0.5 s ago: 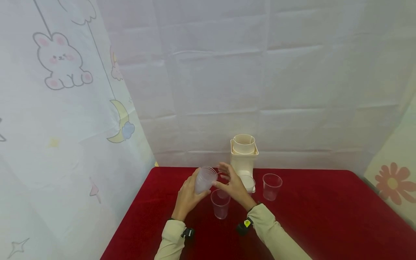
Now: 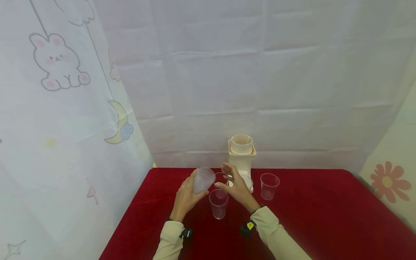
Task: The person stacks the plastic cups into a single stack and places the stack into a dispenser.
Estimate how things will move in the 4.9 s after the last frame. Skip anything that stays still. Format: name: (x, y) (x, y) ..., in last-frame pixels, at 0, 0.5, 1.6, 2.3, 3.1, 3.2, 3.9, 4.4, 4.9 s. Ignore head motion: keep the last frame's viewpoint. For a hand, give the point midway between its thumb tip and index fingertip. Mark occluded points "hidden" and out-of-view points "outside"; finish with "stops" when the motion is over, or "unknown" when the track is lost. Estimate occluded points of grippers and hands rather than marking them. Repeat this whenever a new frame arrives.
right hand: (225, 174) (226, 176) (238, 179) (243, 177) (252, 175) (253, 175) (259, 174) (265, 174) (271, 173)

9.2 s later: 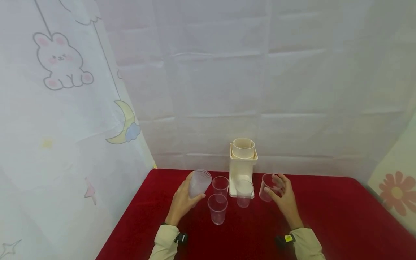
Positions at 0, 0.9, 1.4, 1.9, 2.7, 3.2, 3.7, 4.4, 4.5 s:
clear plastic cup: (268, 188) (268, 187) (269, 185) (270, 183) (263, 180) (255, 180) (253, 179) (246, 174) (246, 174)
right hand: (277, 182) (277, 181) (280, 179) (280, 179) (271, 175) (263, 175) (261, 174) (253, 169) (253, 169)

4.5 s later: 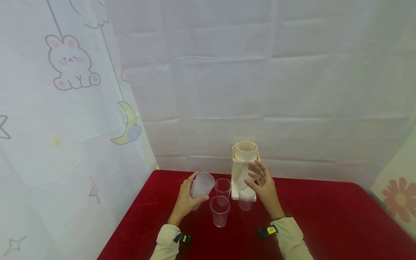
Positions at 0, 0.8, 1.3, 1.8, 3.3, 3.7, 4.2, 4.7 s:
clear plastic cup: (248, 176) (242, 176) (238, 178) (235, 178) (224, 176) (220, 176) (218, 174) (214, 177)
right hand: (256, 171) (251, 171) (248, 174) (246, 174) (234, 173) (230, 173) (225, 172) (222, 175)

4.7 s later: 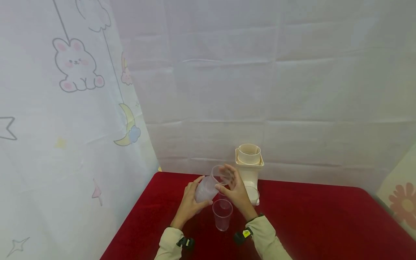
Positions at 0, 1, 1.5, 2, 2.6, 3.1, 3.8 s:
clear plastic cup: (217, 179) (213, 185) (211, 187) (210, 188) (209, 190) hidden hidden
right hand: (225, 177) (221, 183) (219, 185) (218, 187) (218, 188) (227, 186) (238, 187)

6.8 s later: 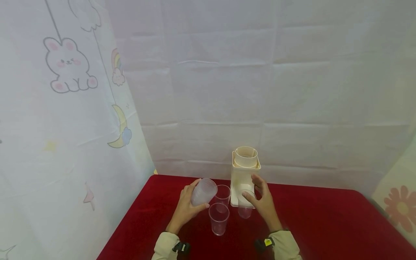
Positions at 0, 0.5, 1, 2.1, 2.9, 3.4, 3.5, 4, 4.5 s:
clear plastic cup: (246, 204) (246, 204) (246, 204) (246, 204) (245, 204) (245, 200) (244, 198) (244, 196) (242, 192)
right hand: (254, 185) (254, 186) (253, 189) (249, 195) (248, 196) (249, 193) (249, 192) (250, 190) (253, 187)

